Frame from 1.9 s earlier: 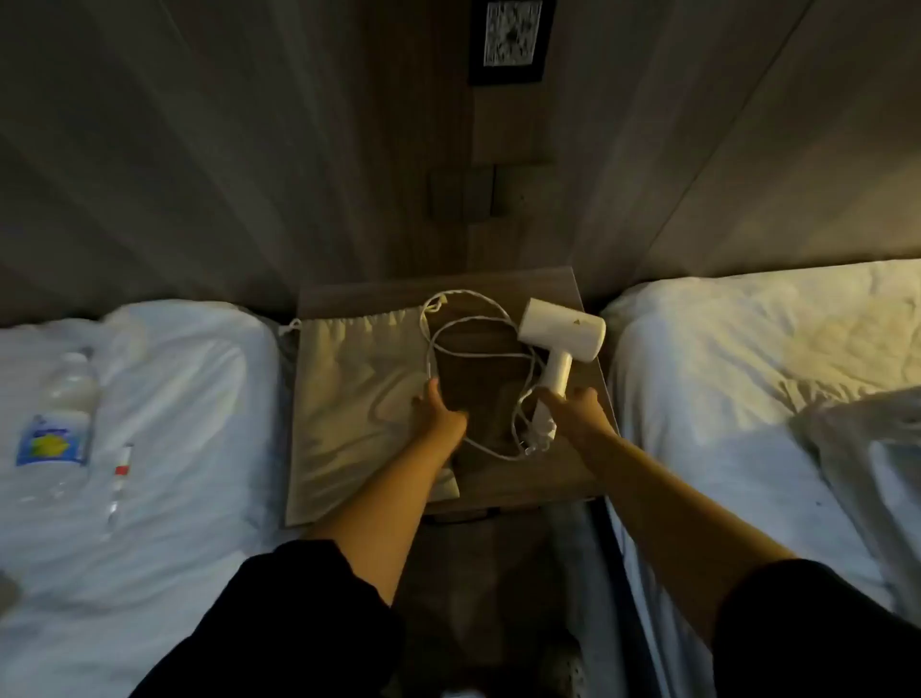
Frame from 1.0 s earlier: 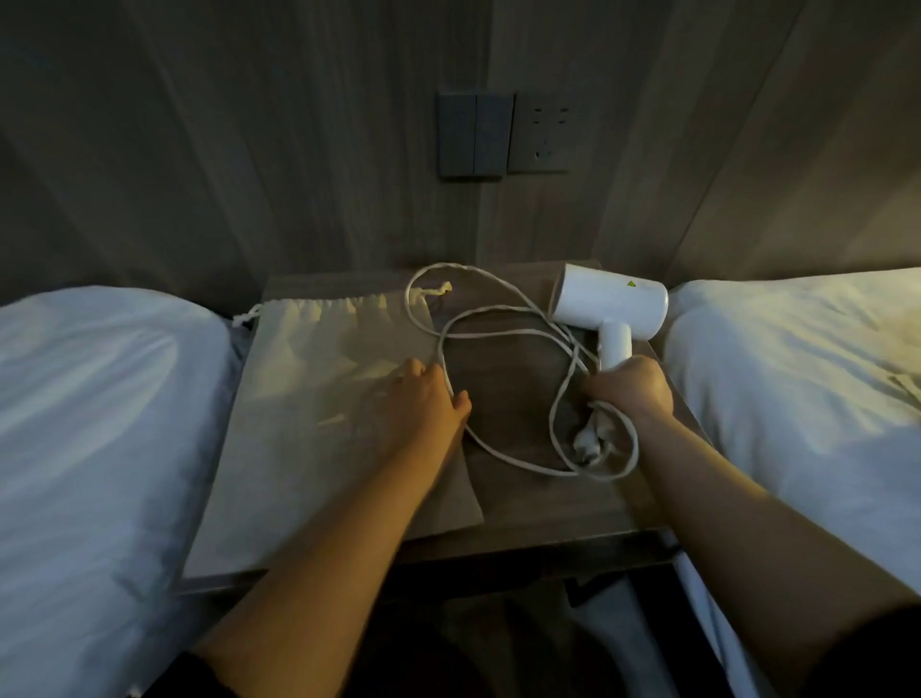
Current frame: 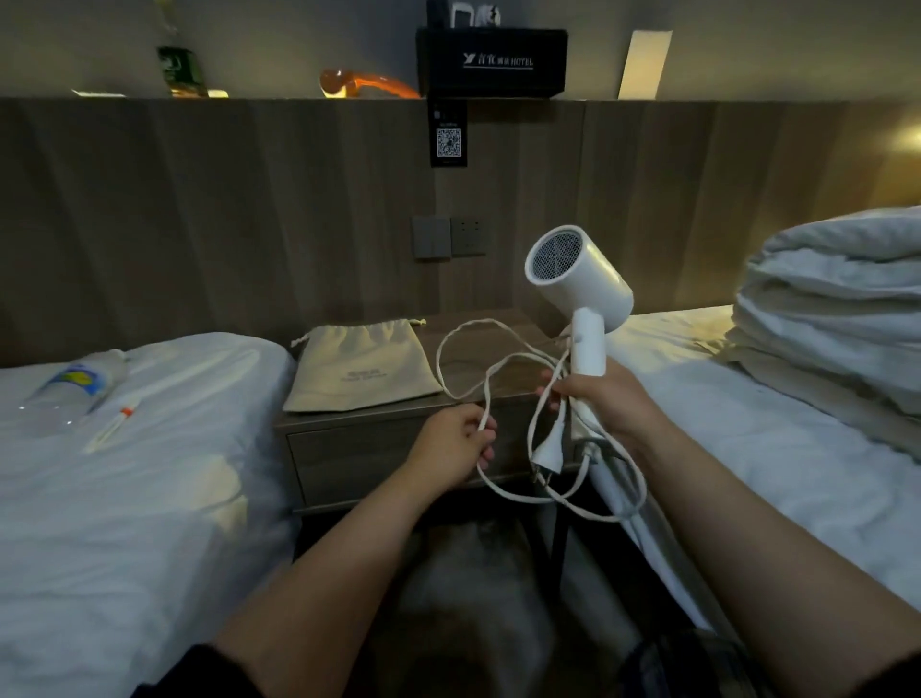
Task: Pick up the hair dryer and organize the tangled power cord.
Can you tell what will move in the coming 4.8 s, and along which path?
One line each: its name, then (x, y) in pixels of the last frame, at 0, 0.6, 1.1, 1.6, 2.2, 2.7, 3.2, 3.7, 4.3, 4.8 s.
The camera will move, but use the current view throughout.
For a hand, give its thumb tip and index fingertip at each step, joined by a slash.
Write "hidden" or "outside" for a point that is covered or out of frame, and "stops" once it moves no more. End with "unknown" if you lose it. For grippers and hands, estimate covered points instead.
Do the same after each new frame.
white hair dryer with power cord: (583, 296) (560, 357) (554, 356) (517, 348) (563, 360) (548, 370) (544, 364) (588, 344) (566, 334) (580, 331)
left hand: (486, 432)/(496, 433) (498, 451)/(513, 394) (506, 456)/(503, 469) (437, 412)/(451, 424) (500, 450)/(501, 422) (493, 442)/(498, 441) (479, 433)/(487, 433) (403, 416)/(413, 410) (503, 496)/(501, 491) (457, 501)/(452, 496)
right hand: (552, 389)/(549, 376) (576, 472)/(567, 447) (557, 442)/(546, 414) (522, 429)/(517, 407) (547, 424)/(540, 405) (532, 417)/(531, 421) (534, 438)/(542, 425) (563, 416)/(580, 401) (540, 415)/(551, 399) (543, 415)/(551, 392)

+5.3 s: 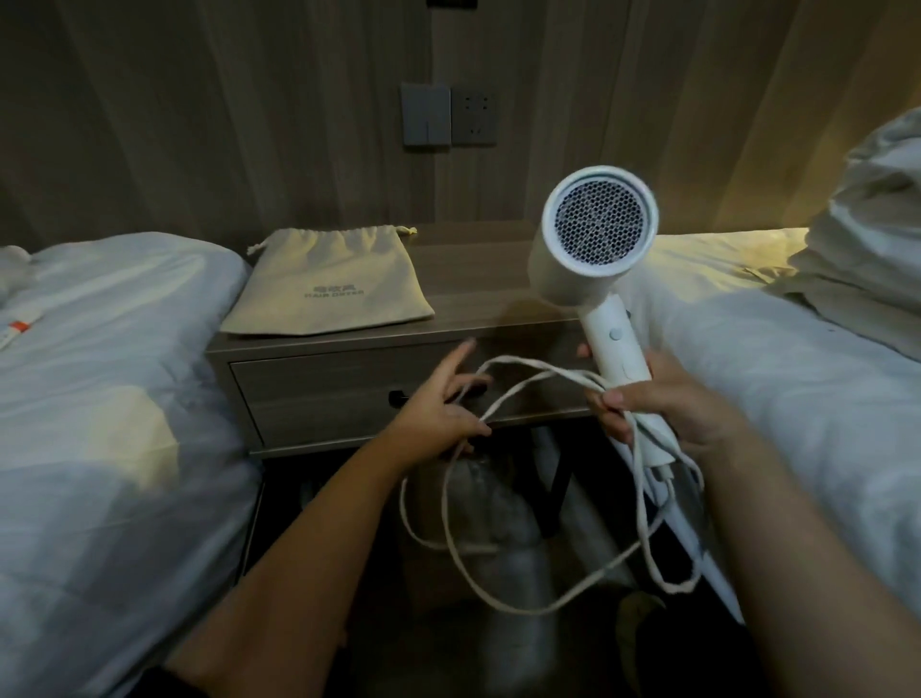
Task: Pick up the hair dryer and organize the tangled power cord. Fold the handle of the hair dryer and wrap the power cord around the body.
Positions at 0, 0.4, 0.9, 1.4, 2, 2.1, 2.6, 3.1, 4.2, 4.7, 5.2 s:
white hair dryer with power cord: (591, 271) (568, 277) (595, 262) (659, 257) (636, 253) (614, 254) (545, 290) (539, 313) (463, 401) (453, 415) (490, 425)
left hand: (486, 425)/(480, 347) (448, 349)/(459, 370) (453, 527)/(449, 526) (568, 496)/(583, 452) (416, 443)/(431, 442) (452, 461)/(475, 441) (457, 394)/(463, 393) (444, 362)/(478, 373) (454, 340)/(429, 336) (435, 358)/(424, 352) (460, 382)/(434, 381)
right hand: (614, 404)/(569, 357) (570, 394)/(577, 356) (582, 377)/(590, 347) (596, 338)/(615, 329) (607, 360)/(619, 343) (591, 372)/(598, 342) (558, 395)/(563, 371) (579, 402)/(585, 361) (519, 382)/(511, 396) (509, 395)/(512, 423) (524, 385)/(524, 410)

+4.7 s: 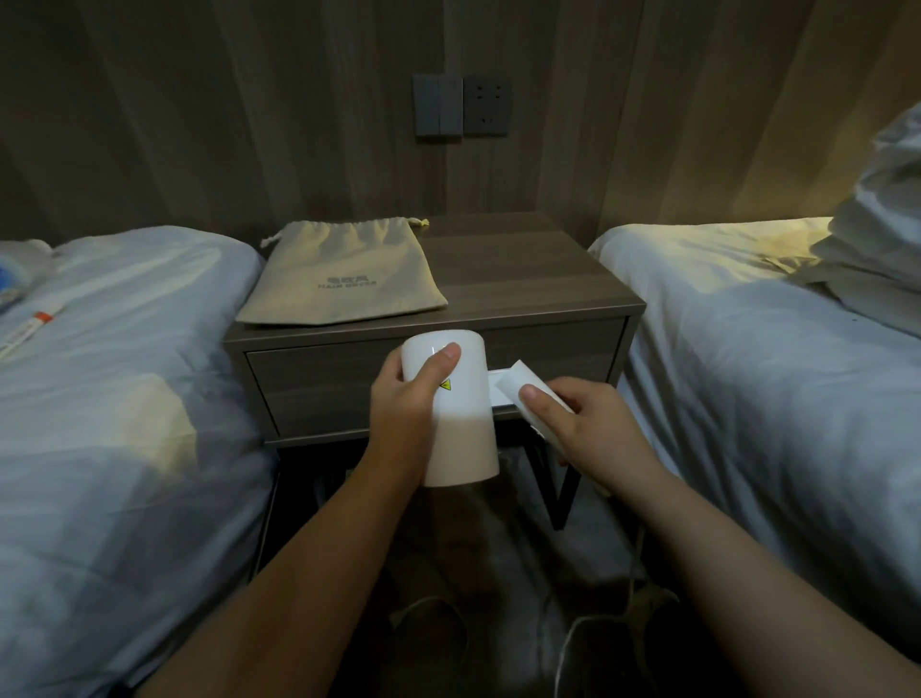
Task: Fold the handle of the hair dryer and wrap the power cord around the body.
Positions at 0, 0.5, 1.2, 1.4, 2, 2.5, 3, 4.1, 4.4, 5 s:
white hair dryer with power cord: (468, 403) (505, 415) (547, 447) (549, 437) (517, 340) (431, 300) (469, 330) (550, 473) (568, 476) (524, 366)
left hand: (449, 346)/(438, 340) (474, 371)/(447, 370) (516, 493)/(521, 417) (517, 496)/(521, 413) (499, 389)/(505, 376) (425, 331)/(432, 324) (483, 384)/(439, 356) (504, 512)/(524, 443) (513, 527)/(538, 443) (527, 430)/(498, 383)
right hand: (524, 383)/(527, 412) (538, 374)/(538, 400) (533, 404)/(549, 377) (592, 347)/(604, 340) (608, 350)/(580, 364) (575, 379)/(568, 393) (542, 440)/(529, 453) (612, 409)/(589, 412) (603, 405)/(607, 402) (610, 380)/(551, 344)

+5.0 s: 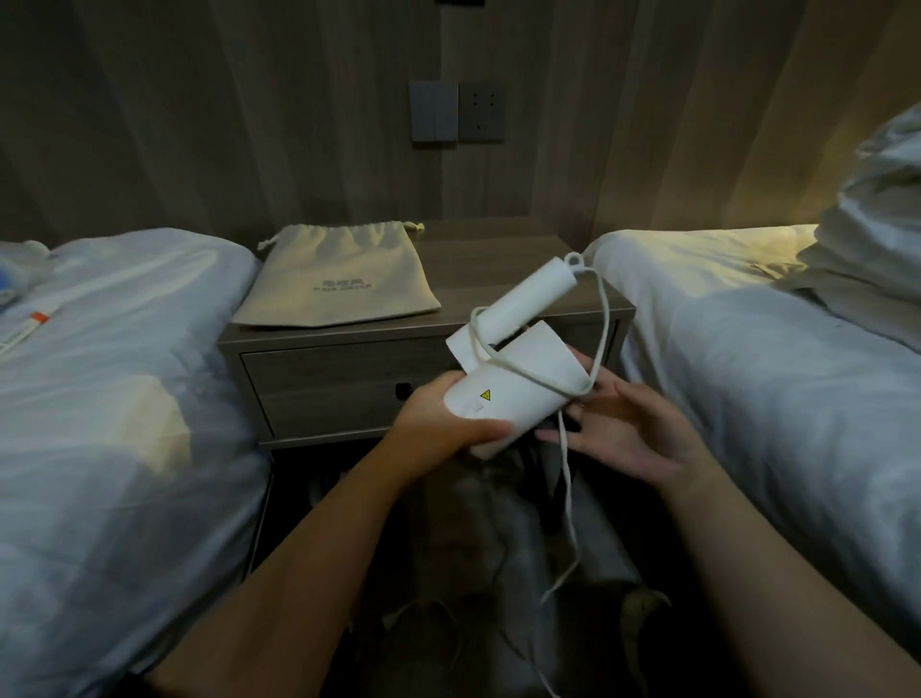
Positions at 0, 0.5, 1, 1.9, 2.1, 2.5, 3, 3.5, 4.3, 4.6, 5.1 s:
white hair dryer with power cord: (514, 368) (518, 371) (498, 364) (493, 354) (485, 351) (464, 346) (486, 383) (521, 418) (557, 451) (560, 453) (525, 416)
left hand: (516, 431)/(489, 385) (536, 438)/(477, 316) (522, 431)/(463, 311) (514, 414)/(441, 323) (499, 412)/(435, 303) (471, 404)/(417, 294) (463, 439)/(460, 331) (486, 470)/(506, 365) (515, 493)/(567, 409) (515, 496)/(564, 416) (499, 471)/(509, 381)
right hand: (596, 382)/(541, 347) (560, 366)/(537, 356) (549, 366)/(521, 352) (534, 365)/(531, 404) (527, 370)/(525, 421) (524, 402)/(521, 432) (549, 447)/(534, 453) (555, 390)/(581, 434) (572, 387)/(543, 371) (571, 386)/(563, 384) (563, 391)/(595, 325)

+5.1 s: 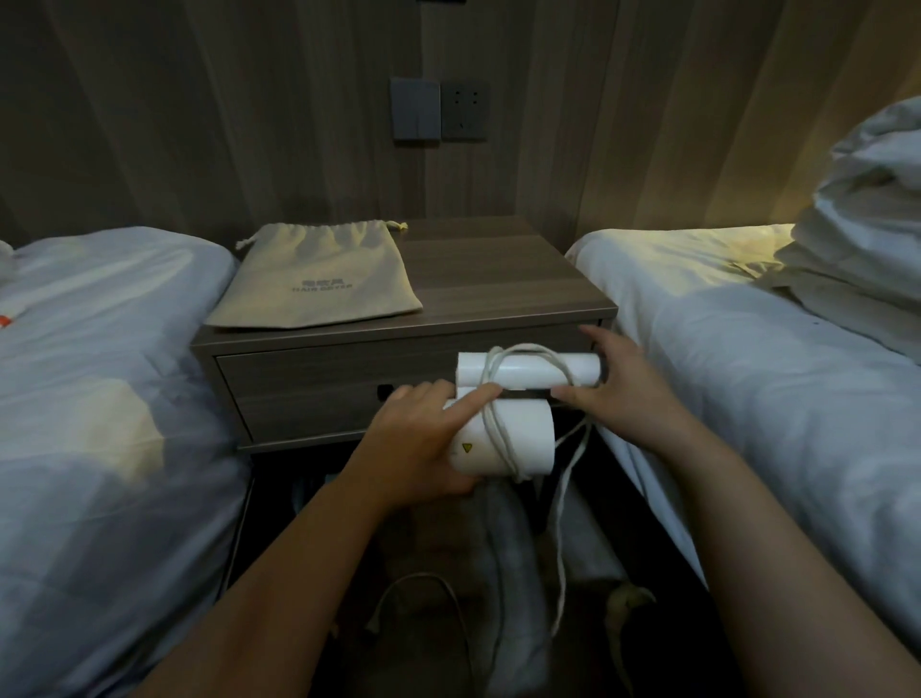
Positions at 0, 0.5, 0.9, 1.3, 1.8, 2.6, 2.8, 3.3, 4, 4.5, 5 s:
white hair dryer with power cord: (507, 417) (479, 374) (480, 408) (503, 402) (471, 370) (468, 359) (460, 355) (457, 364) (441, 351) (465, 383) (509, 425)
left hand: (481, 473)/(490, 382) (468, 444)/(452, 339) (463, 472)/(465, 365) (489, 471)/(489, 367) (483, 421)/(439, 322) (481, 418)/(431, 313) (473, 412)/(422, 307) (447, 433)/(432, 329) (431, 411)/(420, 307) (445, 440)/(445, 342) (474, 477)/(500, 381)
right hand: (545, 392)/(576, 325) (530, 413)/(519, 408) (592, 355)/(597, 359) (590, 397)/(595, 398) (520, 378)/(534, 427) (497, 396)/(522, 433) (524, 409)/(525, 437) (509, 441)/(508, 461) (544, 444)/(501, 417) (542, 388)/(533, 414) (566, 374)/(558, 367)

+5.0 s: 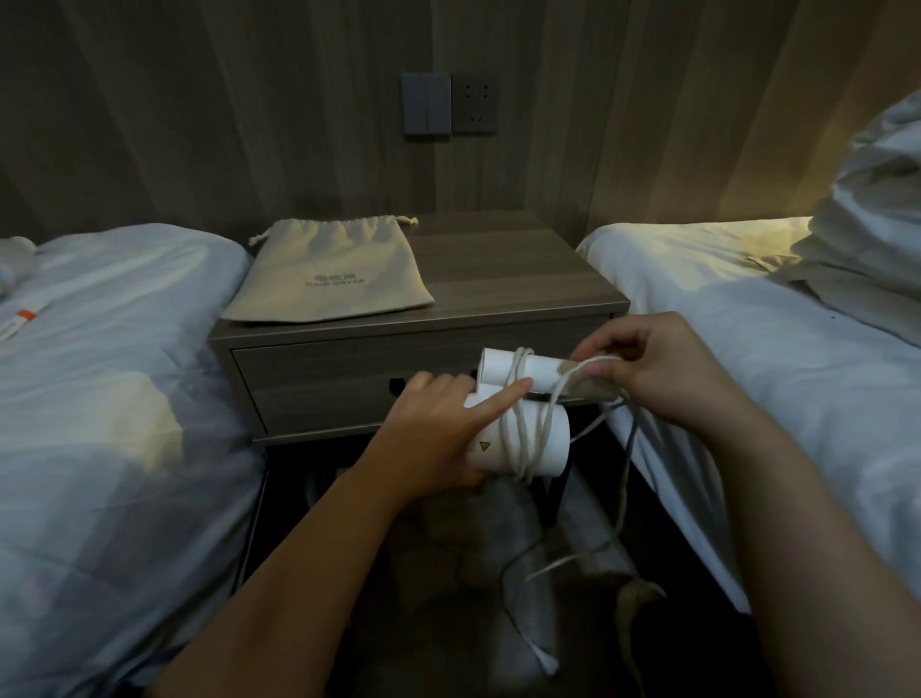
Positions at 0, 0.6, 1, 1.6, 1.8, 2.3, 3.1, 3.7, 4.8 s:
white hair dryer with power cord: (521, 417) (544, 438) (550, 461) (504, 429) (489, 407) (516, 387) (486, 363) (489, 350) (478, 377)
left hand: (485, 469)/(512, 374) (499, 480)/(553, 399) (514, 499)/(562, 415) (463, 482)/(494, 397) (462, 462)/(478, 373) (507, 458)/(499, 343) (505, 402)/(446, 318) (511, 417)/(454, 316) (452, 344)/(426, 323)
right hand: (578, 367)/(571, 360) (563, 374)/(545, 347) (559, 383)/(546, 384) (578, 377)/(579, 375) (583, 390)/(578, 392) (601, 376)/(601, 384) (529, 355)/(549, 391) (498, 380)/(500, 397) (524, 377)/(534, 395)

